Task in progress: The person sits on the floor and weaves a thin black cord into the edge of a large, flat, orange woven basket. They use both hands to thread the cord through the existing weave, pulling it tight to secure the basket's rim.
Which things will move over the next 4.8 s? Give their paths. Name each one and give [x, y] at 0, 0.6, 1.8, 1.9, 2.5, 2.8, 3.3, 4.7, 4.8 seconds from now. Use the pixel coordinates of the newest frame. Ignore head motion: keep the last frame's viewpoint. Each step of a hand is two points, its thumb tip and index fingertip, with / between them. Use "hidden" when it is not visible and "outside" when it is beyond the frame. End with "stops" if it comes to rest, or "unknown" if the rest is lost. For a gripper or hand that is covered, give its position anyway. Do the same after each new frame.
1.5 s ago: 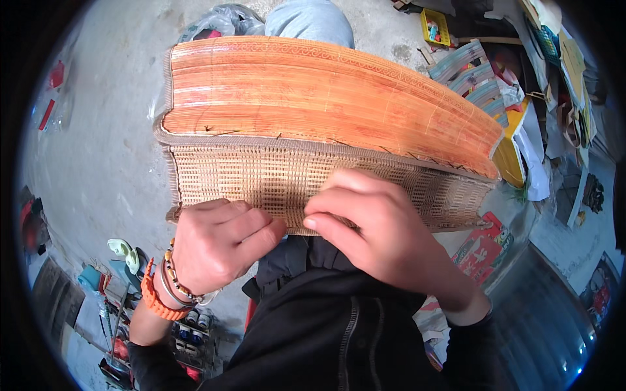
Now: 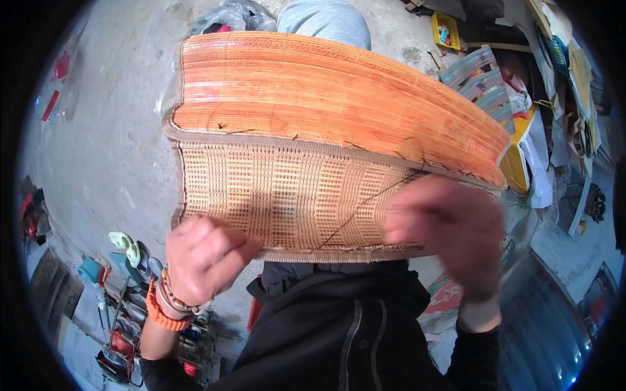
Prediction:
orange woven bamboo mat: [328, 145] [321, 153] [323, 143] [323, 143] [325, 139] [328, 137] [353, 134] [401, 137] [401, 138]
thin black cord with needle: [360, 207] [348, 194] [359, 173] [357, 171] [296, 240] [468, 256] [482, 239] [396, 174] [397, 174]
left hand: [244, 257]/[253, 242] [238, 278]/[252, 269] [262, 248]/[255, 241] [263, 245]/[256, 239] [257, 215]/[260, 210] [261, 209]/[264, 202] [311, 182]/[314, 180] [345, 191]/[348, 187] [345, 194]/[347, 188]
right hand: [411, 211]/[402, 195] [317, 264]/[315, 257] [310, 230]/[300, 221] [313, 222]/[304, 213] [331, 226]/[322, 229] unknown

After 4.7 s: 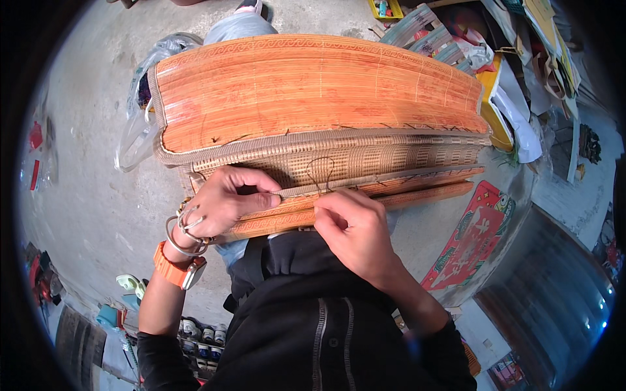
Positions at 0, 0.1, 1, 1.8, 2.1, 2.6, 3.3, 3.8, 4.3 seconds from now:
orange woven bamboo mat: [321, 132] [321, 132] [315, 134] [316, 139] [314, 143] [315, 149] [313, 147] [310, 142] [312, 139]
thin black cord with needle: [321, 172] [322, 172] [305, 230] [419, 182] [382, 186] [330, 185] [327, 184] [308, 214] [310, 240]
left hand: [273, 202]/[277, 197] [273, 205]/[277, 199] [263, 243]/[277, 230] [264, 249]/[259, 238] [265, 270]/[267, 261] [264, 291]/[277, 283] [266, 269]/[268, 260] [263, 248]/[262, 234] [259, 232]/[258, 216]
right hand: [321, 210]/[320, 207] [318, 209]/[317, 206] [309, 215]/[312, 211] [533, 110]/[526, 109] [498, 134]/[482, 128] [323, 256]/[309, 253] [307, 250]/[299, 252] [316, 218]/[306, 209] [326, 266]/[325, 258]

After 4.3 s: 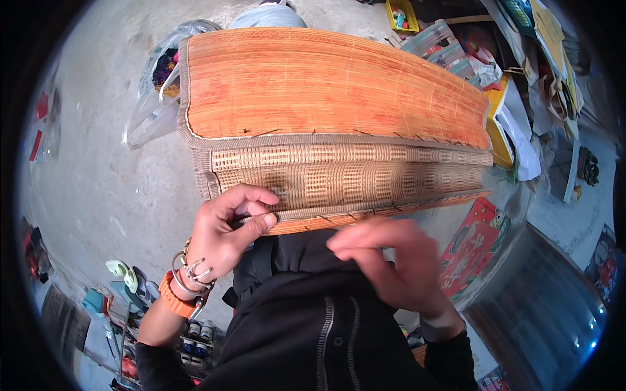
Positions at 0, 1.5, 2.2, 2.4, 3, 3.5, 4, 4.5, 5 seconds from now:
orange woven bamboo mat: [335, 132] [328, 131] [327, 129] [320, 130] [321, 128] [322, 129] [318, 127] stops
thin black cord with needle: [331, 227] [345, 197] [352, 207] [295, 231] [336, 177] [373, 164] [298, 215] stops
left hand: [272, 219]/[272, 203] [267, 214]/[266, 195] [262, 231]/[264, 206] [257, 238]/[262, 215] [256, 232]/[252, 221] [254, 227]/[246, 222] [251, 224]/[249, 220] stops
right hand: [345, 254]/[346, 245] [296, 227]/[300, 226] [293, 242]/[297, 228] [307, 227]/[314, 218] [431, 85]/[419, 94] [486, 90]/[473, 86] [300, 202]/[291, 199] [300, 206]/[291, 207] [297, 207]/[289, 208]

